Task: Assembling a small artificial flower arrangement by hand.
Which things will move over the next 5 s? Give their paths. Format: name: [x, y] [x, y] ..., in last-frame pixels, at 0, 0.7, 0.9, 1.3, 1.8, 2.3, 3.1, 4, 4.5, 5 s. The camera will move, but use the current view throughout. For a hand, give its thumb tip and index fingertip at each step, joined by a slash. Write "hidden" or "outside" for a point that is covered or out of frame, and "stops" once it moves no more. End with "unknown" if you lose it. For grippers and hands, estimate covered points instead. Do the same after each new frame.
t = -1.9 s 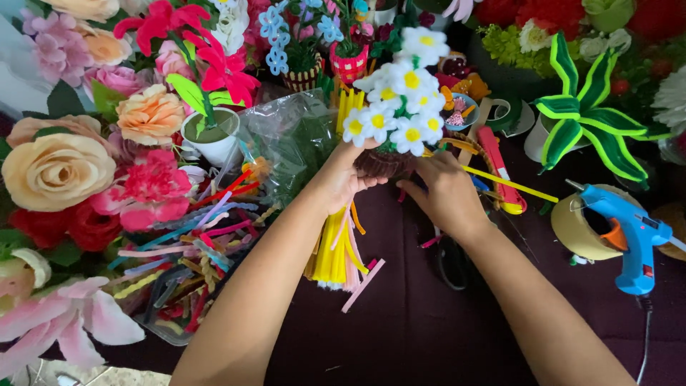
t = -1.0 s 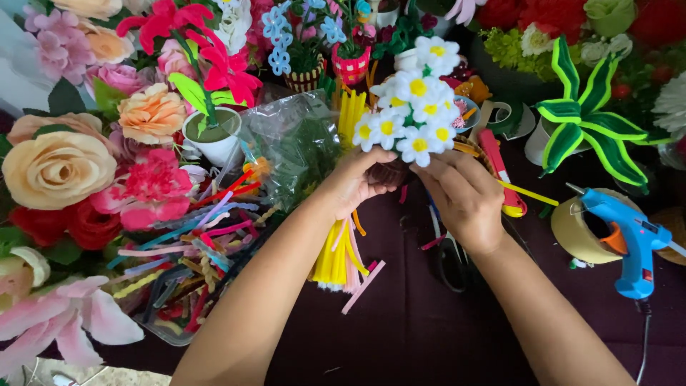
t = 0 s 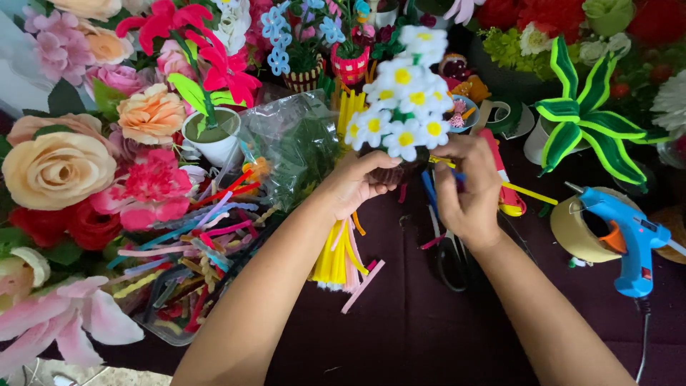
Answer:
white pipe-cleaner daisy arrangement in brown pot: [399, 113] [400, 116] [415, 125] [403, 120] [393, 115] [407, 125] [407, 119] [401, 115] [401, 114] [413, 118]
left hand: [401, 159]/[393, 159] [397, 159]/[391, 156] [391, 149]/[385, 156] [392, 155]/[390, 160] [389, 154]/[386, 158] [395, 162]/[387, 163] [392, 155]/[389, 154] [392, 156]/[388, 156] [382, 138]/[388, 156] [389, 149]/[393, 151]
right hand: [439, 160]/[431, 151] [420, 171]/[409, 158] [419, 169]/[420, 160] [412, 170]/[405, 157] [419, 164]/[434, 150] [417, 161]/[435, 149] [415, 169]/[418, 159] [417, 167]/[425, 156] [417, 161]/[431, 151] [401, 177]/[403, 166]

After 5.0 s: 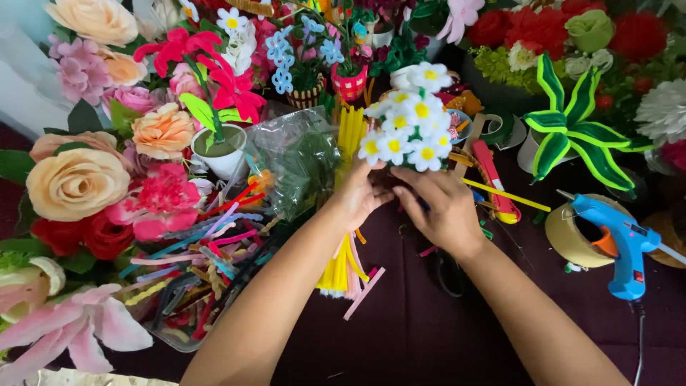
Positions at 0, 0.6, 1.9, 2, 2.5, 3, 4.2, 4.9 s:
white pipe-cleaner daisy arrangement in brown pot: [407, 131] [408, 130] [398, 126] [400, 128] [405, 133] [405, 131] [411, 131] [398, 119]
single white pipe-cleaner daisy: hidden hidden hidden hidden hidden hidden [435, 155] [483, 132]
left hand: [385, 160]/[390, 163] [383, 155]/[398, 155] [409, 169]/[379, 134] [412, 175]/[379, 137] [422, 184]/[395, 144] [428, 187]/[397, 144] [428, 187]/[399, 139] [414, 180]/[377, 139]
right hand: [398, 187]/[399, 176] [401, 183]/[398, 170] [439, 151]/[437, 136] [438, 152]/[430, 144] [445, 156]/[438, 151] [449, 154]/[445, 154] [422, 155]/[410, 147] [462, 142]/[468, 123]

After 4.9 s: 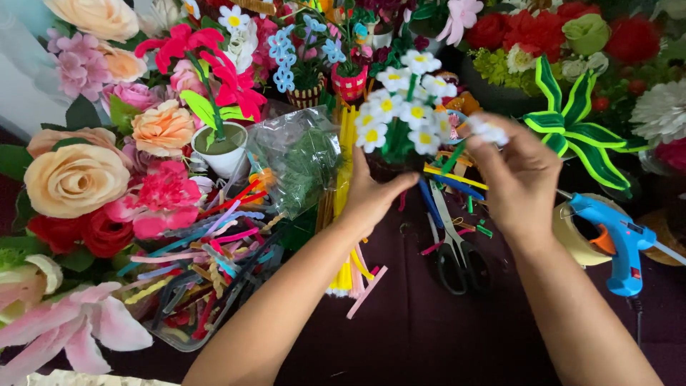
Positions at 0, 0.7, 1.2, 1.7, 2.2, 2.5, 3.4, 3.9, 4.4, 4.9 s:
white pipe-cleaner daisy arrangement in brown pot: [401, 118] [389, 121] [393, 130] [395, 127] [398, 126] [398, 127] [405, 131] [391, 119] [396, 124] [398, 124]
single white pipe-cleaner daisy: [486, 131] [397, 203] [426, 180] [410, 163] [412, 164] [412, 165] [413, 170] [403, 152] [404, 160] [410, 158]
left hand: [416, 178]/[379, 139] [416, 172]/[384, 129] [420, 174]/[399, 134] [421, 181]/[395, 135] [423, 183]/[401, 138] [417, 186]/[397, 141] [419, 185]/[403, 142] [427, 175]/[395, 131] [432, 188]/[401, 138] [436, 188]/[410, 138]
right hand: [465, 140]/[472, 122] [402, 215]/[404, 203] [419, 176]/[422, 165] [415, 166]/[413, 153] [420, 165]/[414, 153] [420, 165]/[416, 154] [419, 169]/[414, 161] [419, 161]/[430, 146] [429, 152]/[427, 142] [428, 156]/[432, 140]

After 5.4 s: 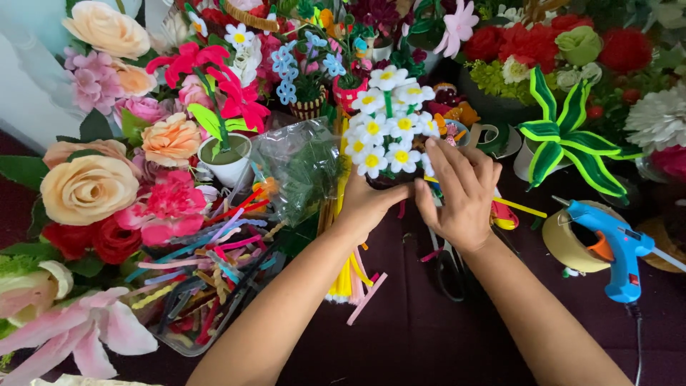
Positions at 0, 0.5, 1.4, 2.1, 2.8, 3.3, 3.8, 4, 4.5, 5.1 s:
white pipe-cleaner daisy arrangement in brown pot: [389, 127] [402, 135] [401, 139] [389, 130] [398, 132] [403, 135] [403, 133] [407, 134] [398, 131] [403, 135]
single white pipe-cleaner daisy: [402, 157] [413, 171] [413, 171] [398, 162] [403, 164] [409, 167] [408, 167] [411, 168] [413, 148] [419, 154]
left hand: [427, 189]/[398, 146] [424, 191]/[398, 145] [426, 196]/[395, 147] [414, 187]/[384, 141] [425, 196]/[403, 145] [427, 202]/[403, 149] [428, 197]/[402, 144] [430, 201]/[401, 144] [406, 193]/[394, 151] [411, 200]/[397, 153]
right hand: [421, 175]/[426, 144] [421, 171]/[413, 157] [445, 148]/[445, 136] [468, 143]/[477, 140] [427, 159]/[427, 150] [433, 162]/[433, 152] [429, 164]/[434, 157] [430, 163]/[438, 156] [445, 153]/[451, 117] [446, 152]/[439, 146]

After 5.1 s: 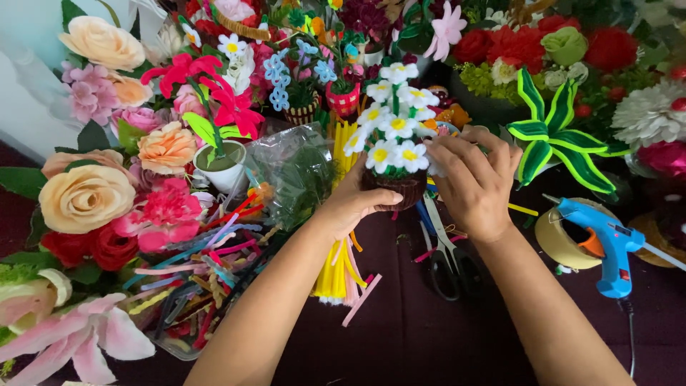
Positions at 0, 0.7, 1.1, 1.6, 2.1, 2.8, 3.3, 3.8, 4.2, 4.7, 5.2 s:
white pipe-cleaner daisy arrangement in brown pot: [393, 137] [391, 132] [395, 117] [384, 119] [392, 131] [395, 133] [402, 133] [388, 120] [384, 125] [388, 132] [390, 133]
single white pipe-cleaner daisy: [409, 155] [406, 155] [394, 139] hidden hidden hidden hidden hidden hidden hidden hidden
left hand: [402, 200]/[389, 155] [396, 201]/[383, 147] [385, 177]/[379, 133] [370, 163]/[375, 145] [381, 173]/[384, 148] [383, 175]/[388, 154] [390, 179]/[392, 154] [362, 150]/[384, 160] [342, 146]/[386, 162] [350, 149]/[393, 169] [351, 152]/[396, 172]
right hand: [433, 152]/[427, 147] [434, 171]/[441, 139] [421, 161]/[439, 132] [416, 172]/[436, 147] [428, 151]/[424, 142] [427, 155]/[425, 142] [433, 158]/[432, 148] [447, 152]/[451, 137] [420, 164]/[446, 151] [423, 157]/[436, 140] [423, 160]/[426, 152]

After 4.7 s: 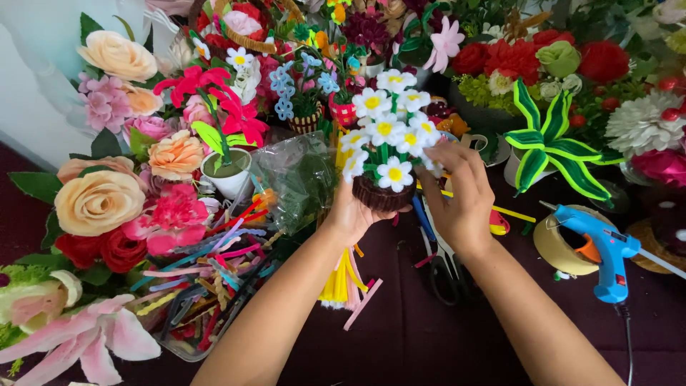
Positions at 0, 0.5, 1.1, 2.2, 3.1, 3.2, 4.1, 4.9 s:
white pipe-cleaner daisy arrangement in brown pot: [388, 140] [391, 142] [397, 145] [371, 140] [382, 148] [382, 148] [385, 145] [400, 146]
left hand: [352, 157]/[393, 177] [352, 160]/[396, 180] [358, 163]/[397, 182] [352, 155]/[384, 176] [366, 166]/[389, 191] [366, 165]/[390, 191] [366, 163]/[389, 183] [377, 158]/[392, 171]
right hand: [421, 164]/[434, 148] [421, 168]/[424, 159] [430, 168]/[432, 166] [432, 169]/[435, 156] [423, 171]/[419, 165] [421, 172]/[418, 165] [413, 187]/[415, 170] [425, 183]/[407, 176]

